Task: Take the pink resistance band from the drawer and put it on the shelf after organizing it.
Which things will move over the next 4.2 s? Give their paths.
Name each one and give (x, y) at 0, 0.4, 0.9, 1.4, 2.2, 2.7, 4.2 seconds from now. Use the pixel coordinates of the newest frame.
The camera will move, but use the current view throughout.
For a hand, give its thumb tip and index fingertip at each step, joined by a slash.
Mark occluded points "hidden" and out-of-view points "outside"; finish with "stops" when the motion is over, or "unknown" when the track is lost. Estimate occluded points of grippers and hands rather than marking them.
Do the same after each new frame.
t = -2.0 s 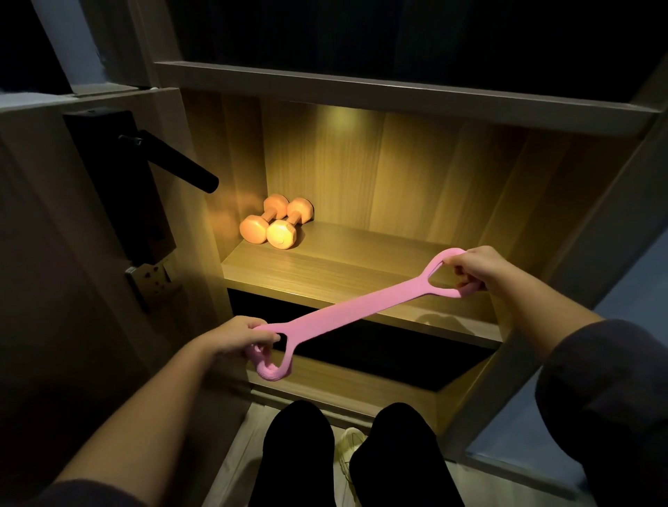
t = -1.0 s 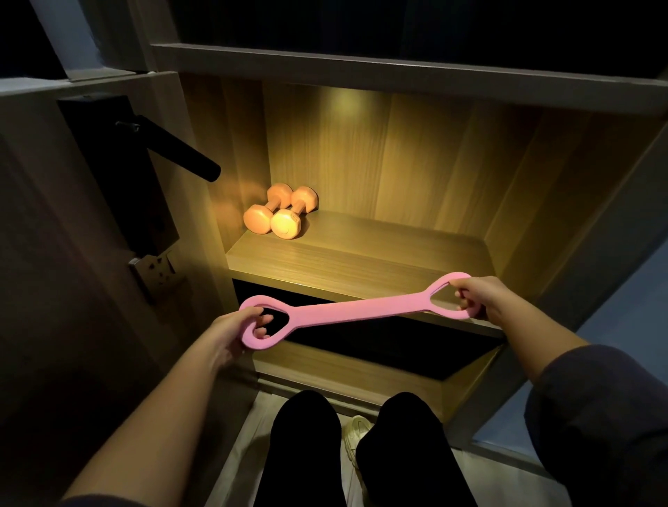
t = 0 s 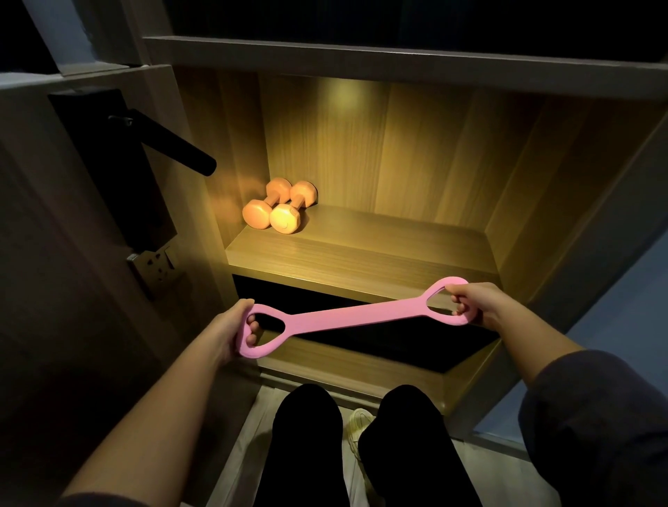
flat pink resistance band with heart-shaped handles: (355, 315) (351, 324) (341, 329) (341, 323) (348, 334) (333, 327) (339, 307)
left hand: (255, 304)/(256, 323) (274, 299)/(280, 315) (320, 305)/(329, 304) (330, 310)/(337, 305) (347, 322)/(328, 303) (343, 303)/(338, 301) (339, 262)/(340, 251)
right hand: (446, 293)/(447, 300) (418, 292)/(422, 295) (358, 298)/(352, 302) (350, 299)/(351, 300) (355, 330)/(345, 316) (354, 312)/(346, 292) (356, 259)/(338, 268)

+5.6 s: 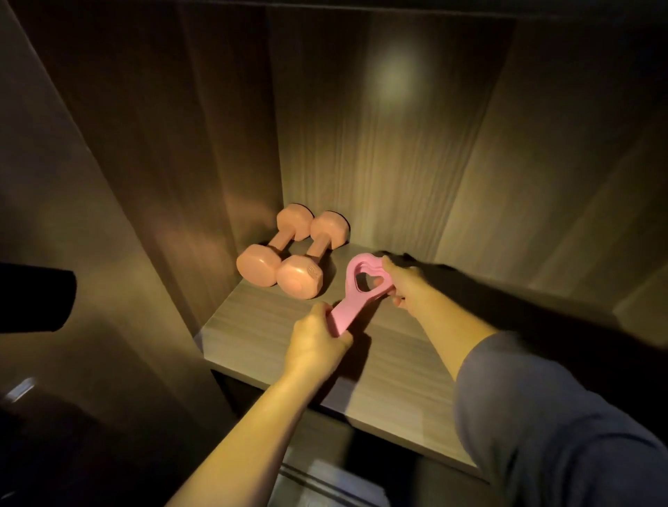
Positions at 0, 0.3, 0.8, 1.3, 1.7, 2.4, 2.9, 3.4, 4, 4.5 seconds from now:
flat pink resistance band with heart-shaped handles: (358, 294) (356, 282) (354, 267) (353, 271) (354, 270) (352, 271) (352, 270) (356, 277) stops
left hand: (346, 335)/(335, 308) (343, 316)/(329, 301) (351, 298)/(332, 279) (346, 309)/(336, 288) (336, 319)/(340, 294) (344, 325)/(348, 313) (341, 333)/(349, 308) (377, 424)/(357, 365) outside/(627, 373) unknown
right hand: (382, 258)/(382, 275) (380, 249)/(378, 268) (376, 238)/(378, 254) (384, 257)/(388, 254) (376, 264)/(384, 256) (376, 254)/(376, 255) (374, 256)/(379, 251) (444, 403)/(453, 344) outside unknown

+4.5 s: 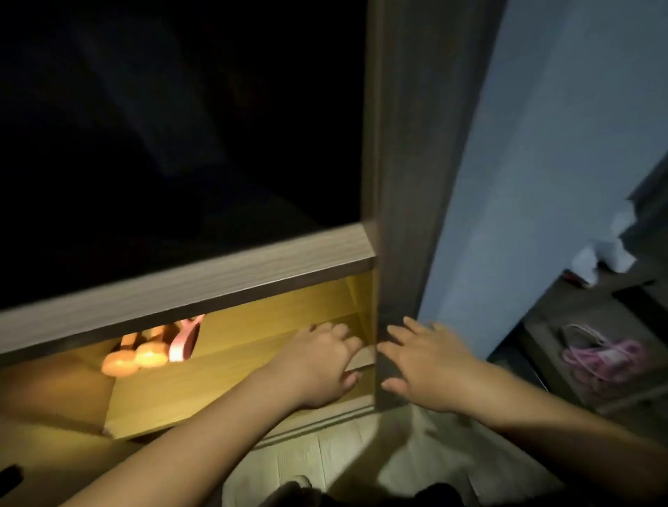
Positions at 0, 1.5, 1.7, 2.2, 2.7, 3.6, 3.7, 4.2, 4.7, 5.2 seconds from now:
bundled pink loop band with white label: (611, 358) (611, 358) (611, 358) (611, 358) (600, 360) outside outside outside (664, 334) (644, 308)
pink figure-eight tube band with foam grips: (587, 350) (587, 350) (587, 350) (587, 350) (569, 350) (578, 368) (571, 372) (543, 354) (543, 374) (533, 362)
wooden nightstand drawer: (600, 361) (600, 361) (600, 361) (600, 361) (600, 361) (600, 361) (600, 361) (604, 353) (597, 335) (587, 310)
left hand: (365, 368)/(365, 340) (652, 325)/(636, 324) (638, 337)/(622, 334) (609, 338)/(593, 320) (585, 346)/(574, 335) (592, 339)/(583, 342) (589, 339)/(575, 340) (582, 344)/(561, 351) (569, 346)/(550, 357) (559, 343)/(547, 354)
right hand: (376, 373)/(372, 338) outside outside (635, 350)/(614, 333) (621, 355)/(596, 337) outside outside (664, 359)/(664, 373) (644, 334)/(637, 347) (617, 306)/(614, 308)

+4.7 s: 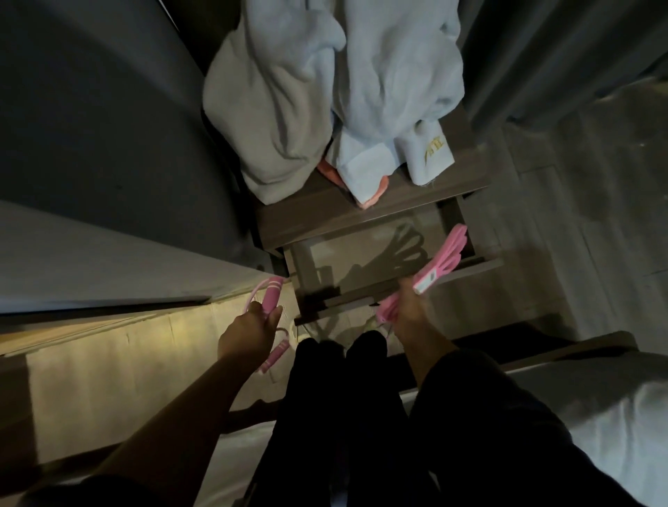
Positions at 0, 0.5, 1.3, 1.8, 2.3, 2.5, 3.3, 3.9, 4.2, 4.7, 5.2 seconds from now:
bundled pink loop band with white label: (426, 279) (419, 244) (406, 221) (367, 249) (257, 255) (65, 349) outside outside outside outside outside
pink figure-eight tube band with foam grips: (270, 322) (269, 307) (261, 306) (249, 315) (222, 362) (163, 406) outside outside outside outside outside
wooden nightstand drawer: (381, 261) (373, 234) (371, 227) (378, 238) (378, 238) (378, 238) hidden hidden hidden hidden hidden
left hand: (277, 306)/(260, 314) (272, 299)/(259, 310) (263, 299)/(251, 310) (240, 307)/(229, 319) (170, 360)/(159, 386) outside/(29, 450) outside outside outside outside outside
right hand: (399, 281)/(392, 291) (388, 240)/(386, 241) (373, 215)/(371, 217) (337, 276)/(344, 278) (275, 324)/(267, 283) (129, 385)/(89, 345) outside outside outside outside outside

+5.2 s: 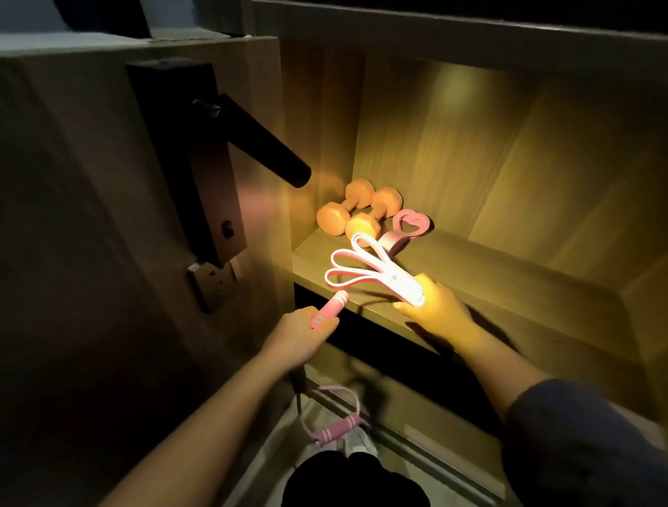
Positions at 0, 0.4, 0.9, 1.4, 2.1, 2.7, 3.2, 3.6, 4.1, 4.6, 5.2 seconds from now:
bundled pink loop band with white label: (395, 278) (354, 262) (348, 259) (349, 259) (353, 265) stops
pink figure-eight tube band with foam grips: (300, 378) (300, 315) (299, 343) (298, 330) (305, 327) (364, 374) (370, 376) (381, 342) (369, 365) (358, 397) (367, 393)
left hand: (334, 317)/(318, 336) (312, 299)/(302, 313) (313, 303)/(298, 318) (312, 304)/(295, 320) (322, 298)/(307, 316) (376, 267)/(370, 304) (356, 272)/(363, 290) (287, 328)/(288, 324) (275, 333)/(280, 350) (276, 345)/(276, 353) (243, 357)/(245, 378)
right hand: (393, 304)/(407, 290) (352, 278)/(366, 263) (359, 275)/(365, 268) (359, 275)/(366, 263) (382, 295)/(388, 270) (394, 405)/(387, 397) (409, 401)/(417, 400) (486, 364)/(488, 372) (497, 347)/(485, 337) (460, 351)/(446, 344) (497, 366)/(503, 386)

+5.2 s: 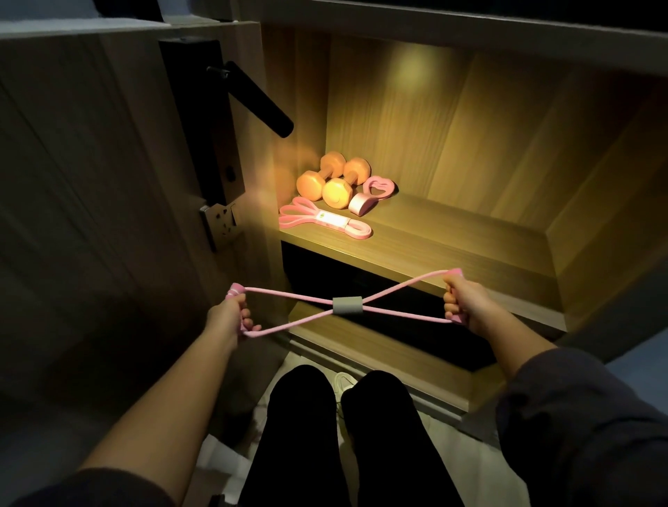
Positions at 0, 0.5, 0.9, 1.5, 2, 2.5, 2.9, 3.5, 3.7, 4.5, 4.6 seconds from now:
pink figure-eight tube band with foam grips: (348, 305) (347, 319) (348, 316) (342, 310) (349, 305) (352, 306) (350, 305) (360, 302) (365, 282) (337, 213) (333, 207)
left hand: (246, 289)/(249, 302) (265, 300)/(263, 309) (243, 303)/(245, 305) (313, 281)/(321, 287) (340, 292)/(340, 288) (344, 293)/(345, 287) (345, 294)/(341, 290) (317, 283)/(321, 279) (318, 315)/(311, 293) (310, 201)/(304, 193) (309, 192)/(304, 185)
right hand: (444, 278)/(448, 289) (439, 296)/(443, 302) (454, 307)/(457, 306) (383, 281)/(379, 288) (357, 285)/(357, 287) (359, 285)/(359, 285) (358, 287)/(359, 286) (370, 298)/(371, 290) (381, 273)/(381, 263) (357, 219)/(357, 218) (349, 211)/(350, 213)

